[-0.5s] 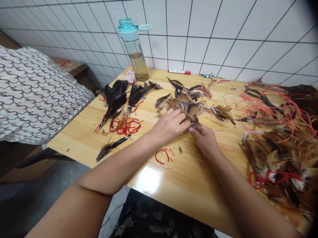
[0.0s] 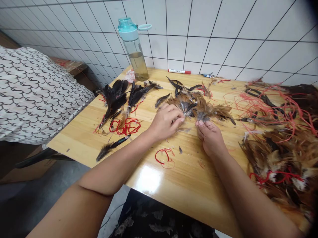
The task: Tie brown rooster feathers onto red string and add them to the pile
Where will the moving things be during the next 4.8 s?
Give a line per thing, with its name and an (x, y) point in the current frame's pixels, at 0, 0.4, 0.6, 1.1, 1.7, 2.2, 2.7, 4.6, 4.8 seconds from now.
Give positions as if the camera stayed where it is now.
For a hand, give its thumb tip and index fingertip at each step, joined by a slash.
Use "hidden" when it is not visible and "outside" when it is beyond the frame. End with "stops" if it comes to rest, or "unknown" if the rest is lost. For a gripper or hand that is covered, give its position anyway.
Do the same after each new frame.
bunch of brown rooster feathers: (203, 111) (199, 113) (197, 114) (193, 117) (187, 115) (187, 120) (200, 111) (197, 111) (192, 113)
left hand: (183, 117)/(182, 120) (187, 124)/(189, 123) (190, 125)/(191, 128) (193, 127)/(188, 131) (192, 127)/(187, 127) (195, 128)/(191, 129) (179, 139)/(180, 135) (181, 119)/(182, 122) (185, 124)/(186, 126)

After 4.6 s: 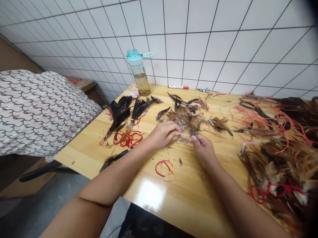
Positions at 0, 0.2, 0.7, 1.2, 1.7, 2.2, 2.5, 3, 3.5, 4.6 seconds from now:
bunch of brown rooster feathers: (194, 124) (189, 126) (190, 127) (194, 125) (189, 127) (189, 127) (189, 127) (193, 126) (188, 127) (183, 125)
left hand: (179, 132)/(180, 134) (183, 136)/(184, 138) (185, 139)/(185, 140) (187, 136)/(184, 139) (190, 135)/(184, 137) (189, 138)/(184, 136) (190, 138)/(183, 141) (189, 138)/(185, 138) (190, 140)/(186, 142) (186, 135)/(184, 139)
right hand: (192, 136)/(190, 142) (189, 138)/(191, 145) (184, 141)/(185, 144) (190, 135)/(190, 142) (186, 138)/(185, 144) (186, 141)/(185, 144) (187, 141)/(188, 146) (190, 137)/(191, 143) (185, 141)/(187, 147) (183, 143)/(183, 144)

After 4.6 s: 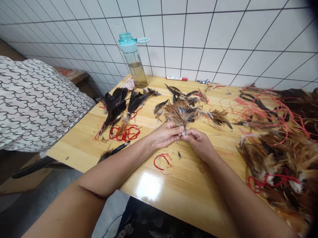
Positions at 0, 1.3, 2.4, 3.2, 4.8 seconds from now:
bunch of brown rooster feathers: (182, 118) (182, 119) (199, 115) (190, 118) (189, 120)
left hand: (186, 128)/(183, 132) (190, 133)/(185, 137) (158, 112)/(159, 114) (183, 130)/(183, 132) (185, 131)/(186, 133)
right hand: (182, 136)/(182, 138) (184, 136)/(184, 140) (193, 127)/(196, 133) (189, 129)/(187, 135) (186, 132)/(188, 138)

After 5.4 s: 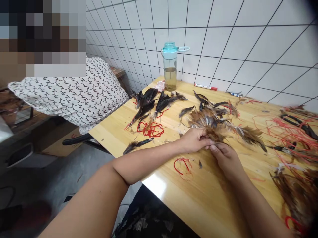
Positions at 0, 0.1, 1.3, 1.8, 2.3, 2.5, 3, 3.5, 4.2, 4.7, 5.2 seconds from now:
bunch of brown rooster feathers: (214, 134) (214, 133) (217, 130) (221, 132) (226, 132) (219, 131) (219, 131) (206, 142) (209, 133) (209, 143) (200, 144)
red tying string: hidden hidden (155, 126) (169, 110) (205, 139) (209, 142) (215, 141) (213, 143) (211, 146) (214, 146) (217, 146)
looped red string: hidden hidden hidden (169, 124) (175, 125) (178, 127) stops
left hand: (215, 143)/(211, 145) (214, 143)/(210, 144) (153, 123)/(153, 124) (172, 104)/(169, 105) (201, 135)/(200, 139) (208, 138)/(208, 137) (208, 139)/(206, 143) (223, 151)/(217, 151) (208, 142)/(209, 140) (219, 149)/(215, 152) (211, 144)/(207, 144)
right hand: (209, 145)/(208, 151) (209, 146)/(208, 151) (215, 143)/(214, 149) (216, 142)/(218, 149) (222, 139)/(222, 147) (218, 141)/(216, 147) (222, 140)/(218, 146) (213, 150)/(209, 152) (216, 144)/(216, 152) (221, 147)/(215, 149) (207, 148)/(207, 157)

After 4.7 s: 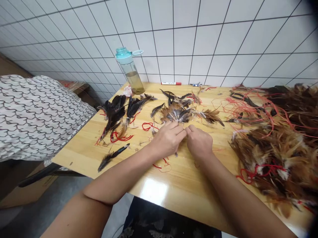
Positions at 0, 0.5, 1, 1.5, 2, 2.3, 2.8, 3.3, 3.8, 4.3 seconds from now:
bunch of brown rooster feathers: (178, 132) (170, 136) (184, 118) (180, 118) (182, 118) (182, 117) (183, 118) (182, 118) (182, 118) (179, 116)
left hand: (183, 135)/(182, 138) (177, 132)/(175, 133) (182, 132)/(182, 135) (183, 135)/(180, 136) (181, 133)/(183, 131) (181, 132)/(183, 133) (181, 131)/(185, 133) (181, 131)/(183, 134) (181, 131)/(180, 131) (179, 129)/(182, 127)
right hand: (189, 133)/(186, 135) (176, 137)/(178, 144) (183, 132)/(188, 135) (181, 135)/(182, 134) (181, 134)/(185, 138) (182, 134)/(185, 139) (182, 135)/(185, 138) (180, 136)/(183, 138) (180, 133)/(182, 138) (180, 130)/(182, 136)

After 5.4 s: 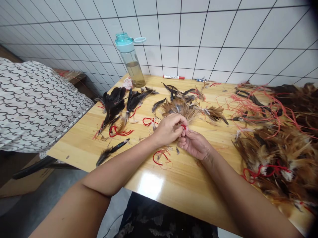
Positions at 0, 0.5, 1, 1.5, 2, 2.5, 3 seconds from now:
red tying string: (184, 127) (178, 123) (181, 128) (182, 129) (183, 129) (183, 131) (184, 127)

